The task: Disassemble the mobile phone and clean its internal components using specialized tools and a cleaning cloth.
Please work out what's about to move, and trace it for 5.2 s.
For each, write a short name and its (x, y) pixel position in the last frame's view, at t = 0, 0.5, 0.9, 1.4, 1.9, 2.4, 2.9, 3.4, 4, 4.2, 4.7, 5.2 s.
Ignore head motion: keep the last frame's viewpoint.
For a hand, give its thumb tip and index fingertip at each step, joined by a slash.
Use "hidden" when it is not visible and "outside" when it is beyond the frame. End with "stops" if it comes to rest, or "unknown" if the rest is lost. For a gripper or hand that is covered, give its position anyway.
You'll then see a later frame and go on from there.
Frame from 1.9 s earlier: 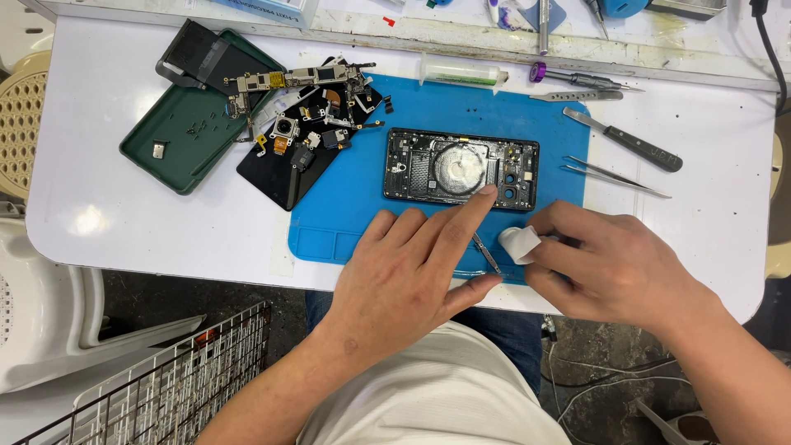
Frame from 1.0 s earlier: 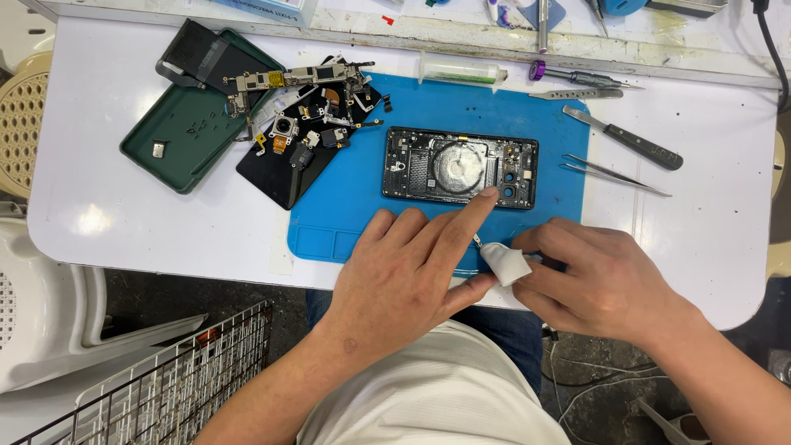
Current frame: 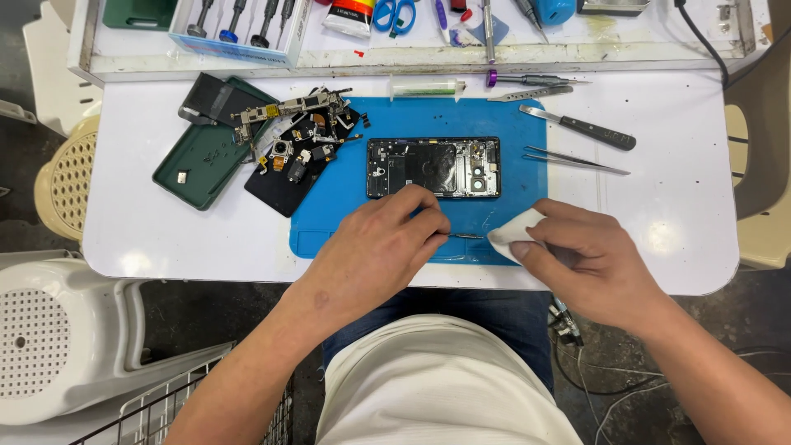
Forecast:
white cleaning cloth: (515, 232) (525, 217) (553, 211) (553, 247) (539, 241) (526, 239) (520, 242) (523, 237) (556, 35) (536, 80) (521, 97) (521, 98)
thin silver metal bracket: (462, 236) (488, 244) (512, 246) (516, 256) (500, 239) (507, 242) (506, 239) (512, 231) (506, 35) (497, 65) (493, 85) (491, 85)
left hand: (443, 234)/(439, 233) (468, 242)/(471, 242) (495, 236)/(511, 218) (507, 282)/(527, 222) (501, 277)/(512, 213) (510, 259)/(514, 216) (509, 279)/(510, 214) (516, 273)/(516, 205) (508, 112)/outside (497, 126)/(492, 27) (494, 140)/(490, 41) (492, 138)/(491, 42)
right hand: (519, 241)/(545, 265) (526, 226)/(538, 260) (560, 222)/(537, 217) (543, 260)/(536, 249) (532, 258)/(523, 250) (509, 246)/(517, 256) (505, 253)/(511, 265) (510, 248)/(510, 253) (537, 65)/(535, 67) (520, 93)/(535, 91) (506, 106)/(540, 125) (505, 103)/(541, 129)

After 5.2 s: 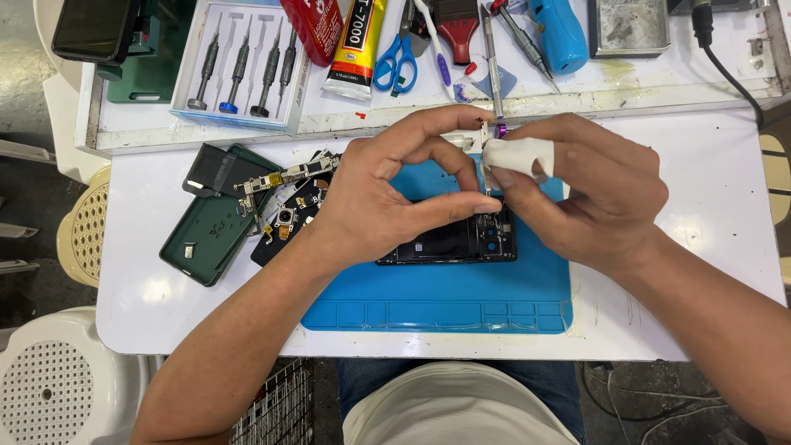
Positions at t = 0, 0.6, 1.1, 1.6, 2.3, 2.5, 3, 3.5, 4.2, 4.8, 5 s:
white cleaning cloth: (520, 156) (530, 143) (545, 134) (535, 154) (538, 141) (584, 100) (553, 54) (501, 108) (501, 108) hidden hidden
thin silver metal bracket: (484, 158) (493, 164) (490, 161) (485, 165) (474, 147) (479, 187) (501, 224) (484, 198) (487, 227) (475, 267) (465, 290)
left hand: (490, 206)/(483, 113) (496, 209)/(490, 123) (493, 209)/(489, 120) (488, 206)/(487, 133) (482, 188)/(471, 107) (479, 225)/(478, 160) (498, 256)/(495, 195) (489, 229)/(474, 166) (475, 261)/(505, 203) (458, 277)/(450, 278) (447, 291)/(438, 292)
right hand: (503, 164)/(543, 188) (510, 171)/(527, 171) (524, 153)/(527, 140) (507, 162)/(514, 158) (521, 158)/(526, 151) (557, 96)/(593, 115) (569, 55)/(580, 28) (540, 80)/(569, 68) (509, 212)/(506, 205) (496, 264)/(501, 263) (489, 285)/(500, 284)

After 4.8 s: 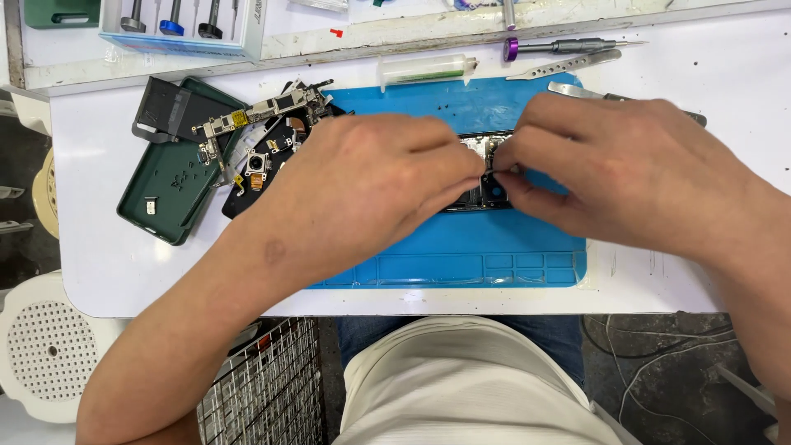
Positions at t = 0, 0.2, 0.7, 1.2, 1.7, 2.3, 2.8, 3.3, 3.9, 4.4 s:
thin silver metal bracket: (487, 166) (474, 196) (478, 203) (477, 203) (476, 205) (477, 203) (486, 201) (482, 204) (481, 204) hidden
left hand: (468, 175)/(457, 177) (453, 197)/(443, 199) (462, 201)/(450, 204) (456, 195)/(445, 201) (458, 198)/(448, 200) (458, 195)/(445, 206) (429, 185)/(452, 203) (434, 196)/(466, 197) (425, 203)/(466, 198) (433, 198)/(478, 200)
right hand: (512, 165)/(518, 161) (502, 192)/(516, 188) (533, 147)/(526, 141) (539, 142)/(533, 131) (537, 152)/(529, 140) (532, 161)/(525, 150) (520, 192)/(508, 186) (499, 198)/(512, 198) (504, 200)/(508, 204) (508, 196)/(513, 203)

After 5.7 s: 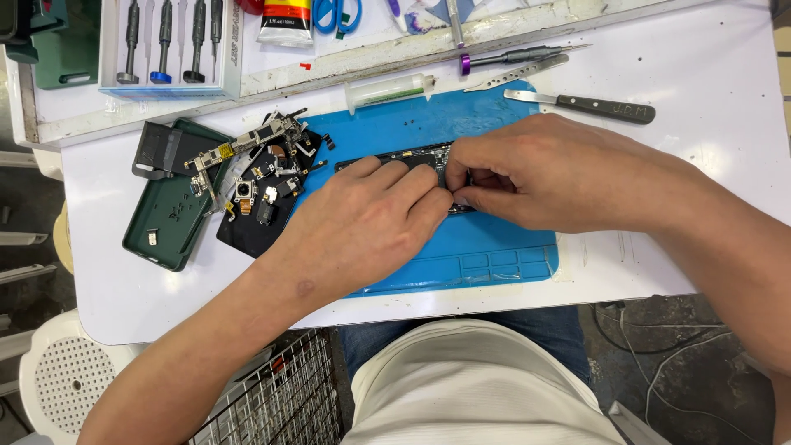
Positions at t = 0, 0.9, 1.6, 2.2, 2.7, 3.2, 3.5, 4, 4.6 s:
thin silver metal bracket: (455, 208) (431, 204) hidden hidden (448, 174) (444, 176) (445, 176) (445, 175) hidden
black opened phone frame: (417, 182) (410, 175) (425, 160) (426, 154) (425, 150) stops
curved metal tweezers: hidden hidden (568, 109) (554, 100) (490, 177) (493, 167) stops
left hand: (430, 195)/(424, 205) (411, 214)/(399, 181) (428, 170)/(424, 183) (441, 169)/(424, 182) (443, 168)/(426, 178) (441, 170)/(422, 180) (441, 170)/(423, 180) (441, 170)/(422, 179) (435, 165)/(420, 177)
right hand: (468, 195)/(474, 201) (457, 197)/(470, 197) (517, 181)/(521, 173) (574, 107)/(573, 96) (510, 184)/(496, 167) (513, 167)/(493, 153) (513, 164)/(494, 153) (514, 166)/(492, 157) (508, 168)/(489, 158)

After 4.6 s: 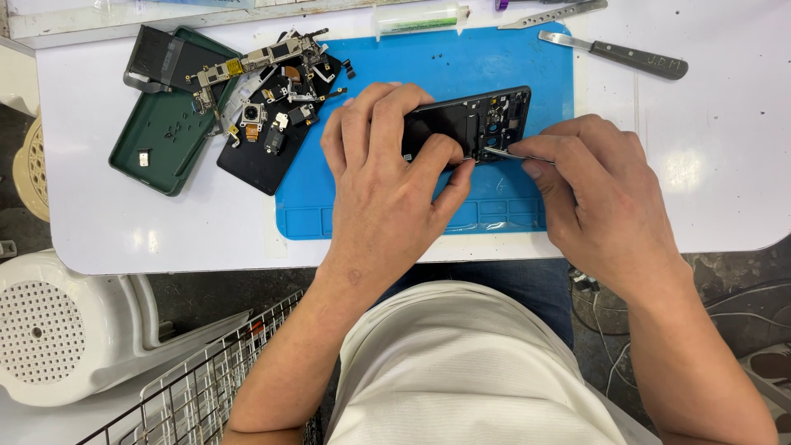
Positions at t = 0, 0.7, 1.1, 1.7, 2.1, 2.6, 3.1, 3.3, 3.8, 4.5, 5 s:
curved metal tweezers: (520, 157) (515, 165) (515, 169) (506, 168) (507, 170) (519, 170) (519, 169) (519, 171) (506, 170) (498, 167) (500, 166)
left hand: (463, 147)/(448, 158) (459, 148)/(459, 156) (448, 148)/(450, 158) (459, 155)/(452, 159) (465, 153)/(441, 170) (467, 154)/(445, 169) (458, 151)/(462, 151) (459, 153)/(461, 150) (456, 155)/(460, 144) (427, 155)/(432, 162) (429, 156)/(430, 167)
right hand: (536, 157)/(519, 145) (527, 168)/(515, 157) (528, 173)/(517, 162) (545, 169)/(518, 173) (536, 171)/(514, 169) (533, 171)/(525, 167) (533, 170)/(523, 168) (532, 171)/(524, 169) (522, 174)/(511, 167) (520, 172)/(506, 166) (520, 171)/(505, 164)

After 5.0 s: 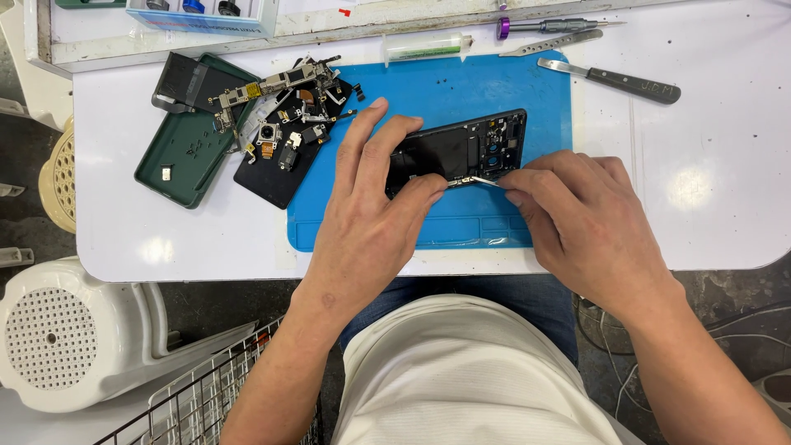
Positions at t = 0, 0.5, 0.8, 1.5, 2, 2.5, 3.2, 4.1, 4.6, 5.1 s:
curved metal tweezers: (502, 185) (507, 185) (516, 185) (521, 190) (520, 190) (506, 187) (503, 188) (502, 192) (537, 175) (532, 163)
left hand: (434, 176)/(435, 186) (429, 174)/(436, 181) (418, 171)/(441, 182) (433, 174)/(422, 182) (424, 167)/(432, 179) (437, 181)/(449, 189) (422, 181)/(453, 184) (424, 188)/(435, 183) (428, 182)/(438, 187) (431, 184)/(439, 187)
right hand: (522, 190)/(507, 184) (520, 193)/(508, 183) (529, 190)/(518, 179) (531, 197)/(522, 183) (531, 196)/(522, 183) (530, 195)/(510, 182) (524, 198)/(507, 185) (516, 201)/(504, 176) (555, 179)/(539, 166) (540, 166)/(536, 160)

